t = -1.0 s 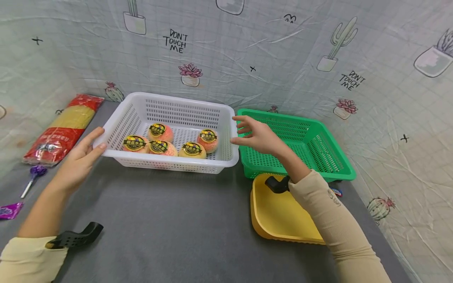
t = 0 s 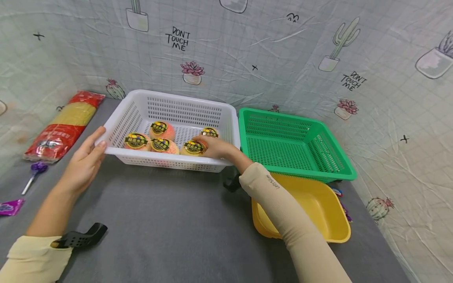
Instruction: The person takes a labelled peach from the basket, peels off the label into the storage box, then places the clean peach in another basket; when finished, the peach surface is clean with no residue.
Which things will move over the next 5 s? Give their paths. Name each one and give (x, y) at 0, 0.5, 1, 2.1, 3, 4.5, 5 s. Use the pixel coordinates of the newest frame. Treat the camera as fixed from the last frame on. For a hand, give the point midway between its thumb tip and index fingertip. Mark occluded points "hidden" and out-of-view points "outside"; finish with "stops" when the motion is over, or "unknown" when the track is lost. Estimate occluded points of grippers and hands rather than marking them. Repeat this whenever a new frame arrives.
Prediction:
yellowish peach with red blush: (193, 150) (193, 150) (194, 148) (262, 168) (278, 194) (217, 224) (217, 224)
black and yellow fruit label: (193, 146) (193, 146) (195, 143) (270, 161) (284, 189) (219, 219) (219, 220)
right hand: (193, 148) (192, 148) (192, 145) (264, 164) (279, 193) (217, 221) (230, 223)

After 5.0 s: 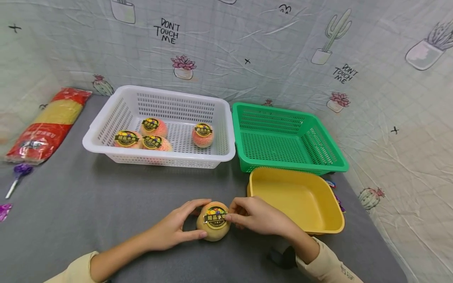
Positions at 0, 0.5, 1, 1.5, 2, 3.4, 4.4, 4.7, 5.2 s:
yellowish peach with red blush: (213, 222) (213, 222) (214, 221) (213, 220) hidden (213, 221) (261, 150) (262, 139) (254, 150)
black and yellow fruit label: (215, 217) (216, 216) (246, 201) (264, 207) (261, 208) stops
right hand: (226, 220) (226, 218) (257, 206) (272, 208) (269, 210) (207, 221) (257, 151) (259, 139) (251, 149)

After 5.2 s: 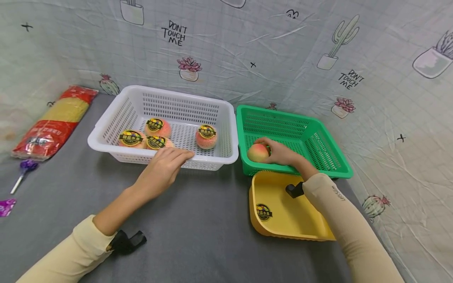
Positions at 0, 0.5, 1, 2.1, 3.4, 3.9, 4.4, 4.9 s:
pinkish-red peach: (207, 138) (207, 138) (207, 138) (204, 137) (221, 175) (219, 212) (219, 218) (219, 220)
black and yellow fruit label: (207, 131) (207, 131) (207, 131) (204, 132) (226, 171) (222, 210) (222, 215) (223, 220)
left hand: (186, 158) (186, 158) (184, 155) (103, 120) (106, 120) (177, 162) (212, 215) (217, 218)
right hand: (255, 153) (254, 153) (244, 124) (200, 136) (216, 175) (215, 214) (214, 219) (225, 220)

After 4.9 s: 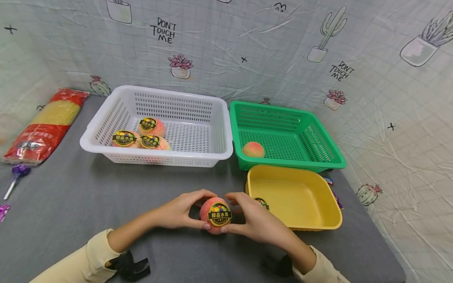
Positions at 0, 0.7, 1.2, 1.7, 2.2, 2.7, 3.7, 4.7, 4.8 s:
pinkish-red peach: (215, 215) (215, 216) (215, 215) (215, 215) (215, 214) (215, 214) (214, 216) (237, 189) (250, 171)
black and yellow fruit label: (219, 215) (218, 215) (237, 203) (281, 210) stops
right hand: (221, 215) (226, 213) (248, 205) (287, 208) (284, 212) (267, 193) (208, 218) (234, 191) (246, 173)

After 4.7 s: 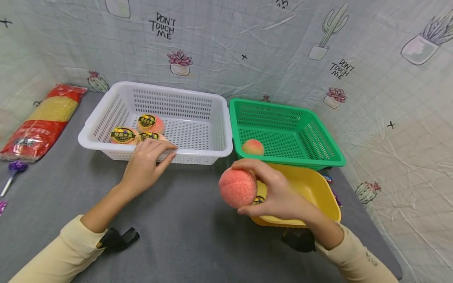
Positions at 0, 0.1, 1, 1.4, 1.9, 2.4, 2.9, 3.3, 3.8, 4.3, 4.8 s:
pinkish-red peach: (238, 187) (251, 170) (277, 148) (274, 151) stops
pinkish-red peach: (154, 138) (154, 138) (154, 138) (154, 138) (154, 138) (154, 138) (154, 138) (154, 138) (148, 142) (155, 137) (186, 136)
black and yellow fruit label: (149, 137) (149, 137) (149, 137) (149, 137) (149, 137) (149, 137) (149, 137) (149, 137) (148, 139) (156, 132) (190, 128)
left hand: (174, 153) (174, 153) (174, 153) (174, 154) (174, 154) (135, 127) (94, 124) (91, 126) stops
right hand: (234, 189) (246, 171) (274, 147) (271, 151) (270, 141) (251, 111) (185, 129) (160, 137) (149, 139) (156, 134) (187, 131)

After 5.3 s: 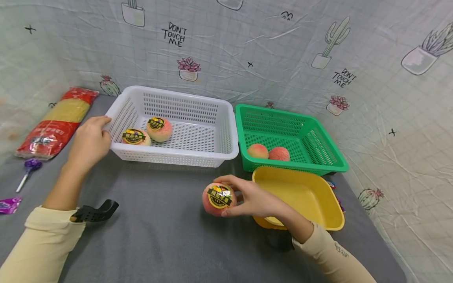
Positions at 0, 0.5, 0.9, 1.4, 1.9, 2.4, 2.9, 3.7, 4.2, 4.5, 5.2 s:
pinkish-red peach: (219, 200) (219, 215) stops
black and yellow fruit label: (219, 196) (217, 211) (217, 210) (218, 209) (219, 209) (243, 189) (278, 191) stops
left hand: (104, 124) (115, 116) (181, 154) (211, 210) (216, 212) (216, 212) (216, 211) (216, 211) (215, 211) (209, 193) (183, 153)
right hand: (215, 197) (214, 215) (218, 211) (227, 210) (226, 208) (252, 191) (283, 189) (278, 196) (269, 185) (242, 199) (212, 218)

